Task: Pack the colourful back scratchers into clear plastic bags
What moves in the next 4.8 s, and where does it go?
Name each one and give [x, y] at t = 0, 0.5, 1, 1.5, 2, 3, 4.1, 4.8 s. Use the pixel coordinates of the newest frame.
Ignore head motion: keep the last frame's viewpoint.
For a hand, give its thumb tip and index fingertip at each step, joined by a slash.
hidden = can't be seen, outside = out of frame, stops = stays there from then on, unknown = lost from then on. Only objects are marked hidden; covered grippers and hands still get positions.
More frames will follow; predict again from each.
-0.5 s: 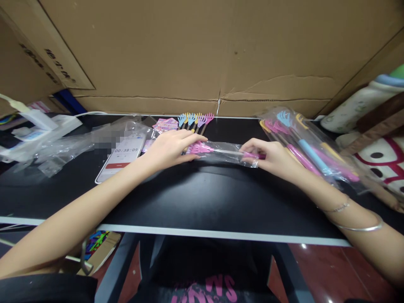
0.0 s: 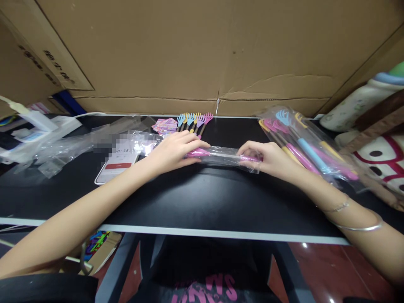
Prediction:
pink back scratcher: [224, 156] [227, 150] [213, 153] [212, 143] [206, 149] stops
clear plastic bag: [207, 155] [202, 151] [205, 153] [206, 143] [203, 148] [204, 149] stops
left hand: [201, 158]/[206, 147] [196, 151]/[200, 143] [199, 153]/[206, 146] [193, 146]/[200, 138] [194, 150]/[200, 142] [195, 153]/[200, 142] [193, 150]/[200, 138] [202, 159]/[206, 140]
right hand: [238, 162]/[240, 158] [254, 159]/[254, 157] [236, 159]/[239, 155] [253, 137]/[245, 139] [246, 147]/[237, 150] [245, 142]/[237, 148] [241, 142]/[250, 153] [248, 138]/[256, 146]

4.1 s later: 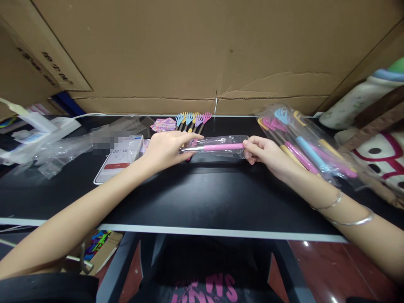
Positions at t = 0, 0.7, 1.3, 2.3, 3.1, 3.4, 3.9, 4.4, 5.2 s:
pink back scratcher: [203, 148] [205, 148] [208, 136] [224, 150] [224, 151] [224, 152] [226, 152] [223, 152] [226, 143]
clear plastic bag: [203, 146] [205, 147] [208, 134] [223, 150] [224, 148] [223, 148] [222, 147] [221, 146] [223, 141]
left hand: [191, 149]/[199, 137] [200, 158]/[204, 139] [198, 136]/[200, 132] [219, 147]/[222, 144] [220, 188]/[214, 176] [219, 178]/[218, 177] [217, 170]/[214, 171] [221, 179]/[216, 176] [225, 163]/[218, 162]
right hand: [239, 141]/[249, 151] [246, 137]/[254, 144] [255, 133]/[260, 136] [219, 183]/[228, 186] [224, 183]/[229, 187] [229, 186]/[230, 184] [231, 183]/[234, 176] [228, 178]/[228, 181] [236, 164]/[236, 167]

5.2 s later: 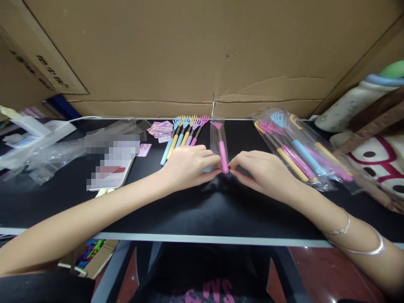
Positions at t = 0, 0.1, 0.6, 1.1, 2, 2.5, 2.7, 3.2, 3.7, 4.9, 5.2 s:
left hand: [221, 167]/[215, 166] [219, 166]/[214, 166] [216, 165]/[209, 165] [218, 166]/[211, 164] [213, 167]/[210, 170] [213, 165]/[209, 167] [214, 165]/[209, 167] [215, 167]/[212, 167] [215, 163]/[213, 163] [214, 159]/[214, 160] [221, 168]/[216, 163]
right hand: [232, 168]/[233, 171] [232, 168]/[232, 169] [231, 166]/[231, 167] [229, 164]/[233, 165] [224, 164]/[230, 162] [223, 170]/[224, 162] [227, 166]/[224, 165] [227, 165]/[226, 164] [223, 162]/[227, 155] [226, 161]/[225, 158] [227, 161]/[225, 159]

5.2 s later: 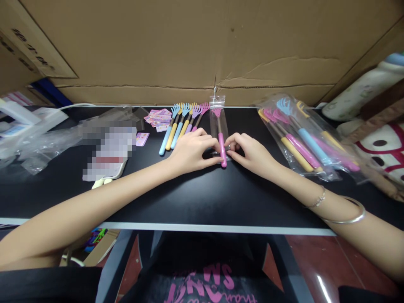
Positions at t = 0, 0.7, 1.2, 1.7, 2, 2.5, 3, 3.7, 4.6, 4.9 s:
left hand: [222, 158]/[217, 153] [217, 149]/[214, 151] [216, 151]/[215, 151] [215, 149]/[215, 152] [211, 149]/[214, 151] [212, 151]/[215, 152] [213, 155]/[222, 155] [212, 156]/[227, 160] [209, 151]/[217, 153] [210, 155]/[219, 155]
right hand: [229, 151]/[227, 149] [230, 150]/[232, 151] [226, 151]/[227, 149] [228, 152]/[228, 149] [231, 152]/[228, 150] [232, 147]/[231, 147] [227, 151]/[228, 146] [229, 150]/[234, 141] [225, 167]/[215, 168] [226, 176]/[213, 168]

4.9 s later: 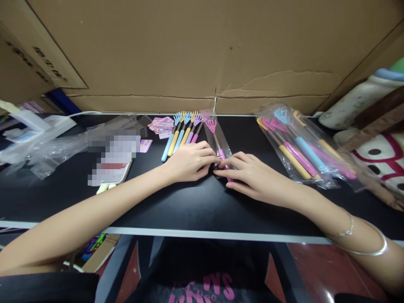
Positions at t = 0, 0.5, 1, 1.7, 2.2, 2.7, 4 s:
pink back scratcher: [220, 150] [225, 153] [237, 154] [250, 156] [253, 155] [256, 155] [322, 140]
clear plastic bag: [217, 144] [223, 147] [233, 148] [243, 150] [246, 148] [248, 148] [315, 133]
left hand: [210, 162]/[219, 162] [212, 166]/[224, 167] [213, 166]/[224, 168] [196, 148]/[198, 142] [193, 146]/[197, 143] [193, 147]/[196, 143] [194, 144]/[197, 144]
right hand: [226, 183]/[213, 175] [234, 186]/[222, 182] unknown

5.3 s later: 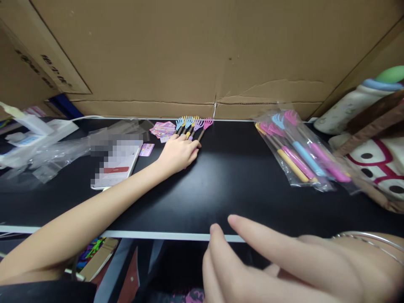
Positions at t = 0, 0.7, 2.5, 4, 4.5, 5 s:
clear plastic bag: hidden hidden [98, 134] [216, 168] [223, 151] [226, 146]
left hand: [197, 149]/[197, 147] [196, 149]/[196, 147] [110, 133]/[105, 128] [204, 158]/[216, 158] [186, 146]/[187, 146] [177, 146]/[175, 149]

